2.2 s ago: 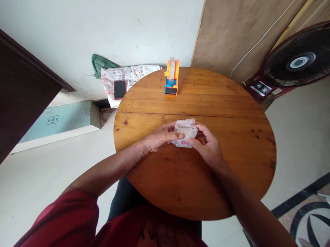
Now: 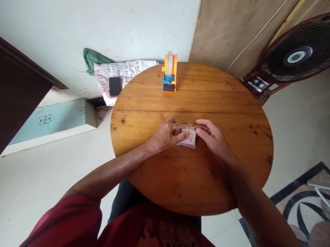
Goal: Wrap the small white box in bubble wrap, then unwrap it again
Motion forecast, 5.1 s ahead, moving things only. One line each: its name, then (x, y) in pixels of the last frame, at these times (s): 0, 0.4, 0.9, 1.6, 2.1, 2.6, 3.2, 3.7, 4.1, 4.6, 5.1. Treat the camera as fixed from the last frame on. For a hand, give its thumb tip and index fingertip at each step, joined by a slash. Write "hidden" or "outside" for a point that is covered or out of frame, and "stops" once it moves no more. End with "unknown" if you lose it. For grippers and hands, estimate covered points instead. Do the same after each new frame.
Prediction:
left hand: (189, 134)/(188, 130) (188, 134)/(189, 130) (188, 137)/(188, 133) (188, 137)/(184, 126) (188, 136)/(186, 133) (188, 136)/(186, 136) (184, 140)/(186, 128) (185, 145)/(190, 138) (185, 145)/(190, 130) (186, 148)/(191, 121) (187, 143)/(192, 131)
right hand: (196, 128)/(195, 122) (189, 124)/(188, 122) (188, 121)/(188, 127) (189, 125)/(189, 130) (193, 132)/(187, 136) (194, 139)/(188, 140) (196, 147)/(191, 128) (193, 151)/(189, 133) (190, 143)/(192, 139) (194, 144)/(192, 119) (190, 139)/(193, 135)

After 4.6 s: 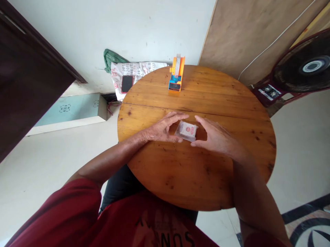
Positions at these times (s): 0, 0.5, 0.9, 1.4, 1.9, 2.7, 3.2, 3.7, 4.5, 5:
left hand: (183, 143)/(191, 118) (184, 139)/(191, 128) (184, 141)/(191, 125) (182, 137)/(187, 110) (183, 139)/(191, 125) (180, 140)/(189, 115) (182, 140)/(190, 127) (181, 138)/(189, 118) (180, 140)/(186, 114) (180, 138)/(187, 114)
right hand: (192, 141)/(193, 117) (188, 136)/(191, 133) (189, 137)/(189, 129) (189, 135)/(188, 129) (188, 140)/(186, 119) (192, 140)/(191, 117) (191, 139)/(190, 123) (190, 139)/(188, 121) (191, 138)/(189, 118) (189, 136)/(187, 117)

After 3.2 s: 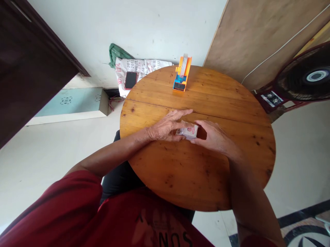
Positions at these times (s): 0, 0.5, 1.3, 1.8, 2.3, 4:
left hand: (184, 140)/(193, 128) (183, 138)/(192, 119) (182, 140)/(190, 114) (182, 138)/(190, 114) (178, 137)/(186, 122) (183, 141)/(183, 121)
right hand: (193, 140)/(192, 124) (192, 140)/(191, 122) (193, 139)/(192, 119) (191, 137)/(190, 118) (196, 142)/(195, 127) (205, 131)/(193, 122)

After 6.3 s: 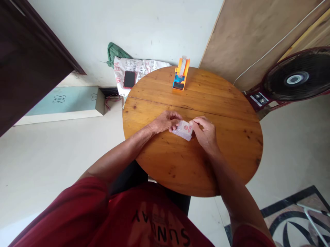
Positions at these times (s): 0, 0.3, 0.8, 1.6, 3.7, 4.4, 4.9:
bubble wrap sheet: (183, 130) (184, 130) (183, 131) (186, 134) (187, 129) (191, 121) (188, 123)
left hand: (178, 122)/(182, 122) (178, 122)/(181, 120) (183, 122)/(182, 122) (188, 121)/(191, 120) (190, 123)/(181, 121) (169, 98)/(166, 100) (178, 122)/(180, 113)
right hand: (191, 122)/(190, 126) (198, 119)/(196, 122) (193, 122)/(192, 124) (215, 115)/(212, 118) (200, 118)/(194, 117) (214, 113)/(212, 115) (222, 119)/(221, 111)

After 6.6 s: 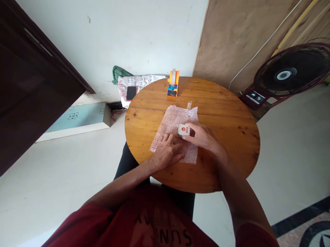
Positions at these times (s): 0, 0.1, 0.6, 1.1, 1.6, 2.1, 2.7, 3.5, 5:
small white box with red logo: (184, 130) (189, 127) (223, 138) stops
left hand: (184, 155)/(182, 149) (184, 156)/(182, 147) (186, 160)/(187, 141) unknown
right hand: (184, 136)/(182, 128) (188, 133)/(186, 125) (220, 141)/(226, 131) (176, 127)/(174, 122) (188, 131)/(188, 122) (193, 128)/(194, 119) (187, 122)/(189, 116) (188, 124)/(186, 115) (195, 129)/(195, 126)

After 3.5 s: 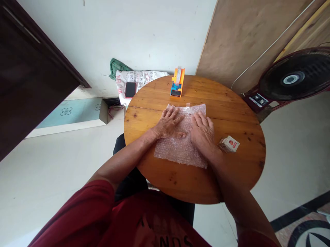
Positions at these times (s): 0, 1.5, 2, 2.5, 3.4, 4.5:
small white box with red logo: (230, 144) (230, 144) (231, 143) (170, 133) (184, 134) (183, 134)
left hand: (184, 136)/(183, 116) (188, 157)/(193, 138) (189, 161)/(192, 139) (189, 156)/(192, 139) (174, 132)/(180, 129) (175, 133)/(182, 129)
right hand: (192, 127)/(190, 117) (200, 134)/(199, 130) (228, 146)/(230, 140) (170, 137)/(166, 130) (184, 141)/(183, 127) (184, 141)/(185, 123)

